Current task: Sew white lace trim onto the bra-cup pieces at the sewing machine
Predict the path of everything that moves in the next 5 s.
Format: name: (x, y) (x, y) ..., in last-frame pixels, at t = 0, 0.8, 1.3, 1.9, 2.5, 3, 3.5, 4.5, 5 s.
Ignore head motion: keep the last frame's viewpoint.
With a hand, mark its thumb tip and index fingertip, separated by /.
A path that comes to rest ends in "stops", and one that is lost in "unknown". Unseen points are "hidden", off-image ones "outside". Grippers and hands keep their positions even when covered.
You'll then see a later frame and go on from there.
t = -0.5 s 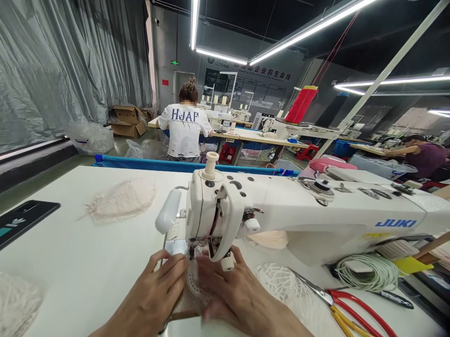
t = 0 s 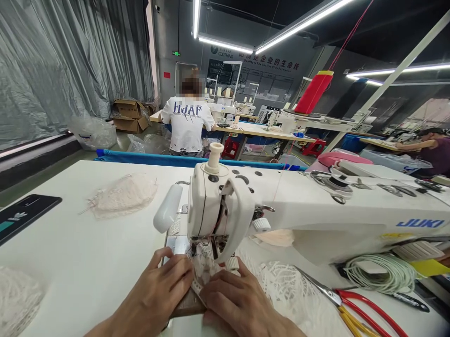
white lace-trimmed bra cup piece: (202, 270) (203, 269) (199, 267) (201, 258) (194, 270) hidden hidden hidden hidden
white lace cup pieces bundle: (292, 295) (292, 295) (292, 295) (292, 295) (292, 295) (292, 295) (292, 295) (292, 295) (265, 299)
left hand: (186, 278)/(199, 277) (191, 283)/(203, 277) (186, 263)/(202, 258) (181, 265)/(197, 265) (169, 270)/(192, 260) unknown
right hand: (203, 311)/(205, 304) (204, 333)/(206, 311) (193, 326)/(199, 263) outside/(196, 280) (207, 286)/(207, 297) unknown

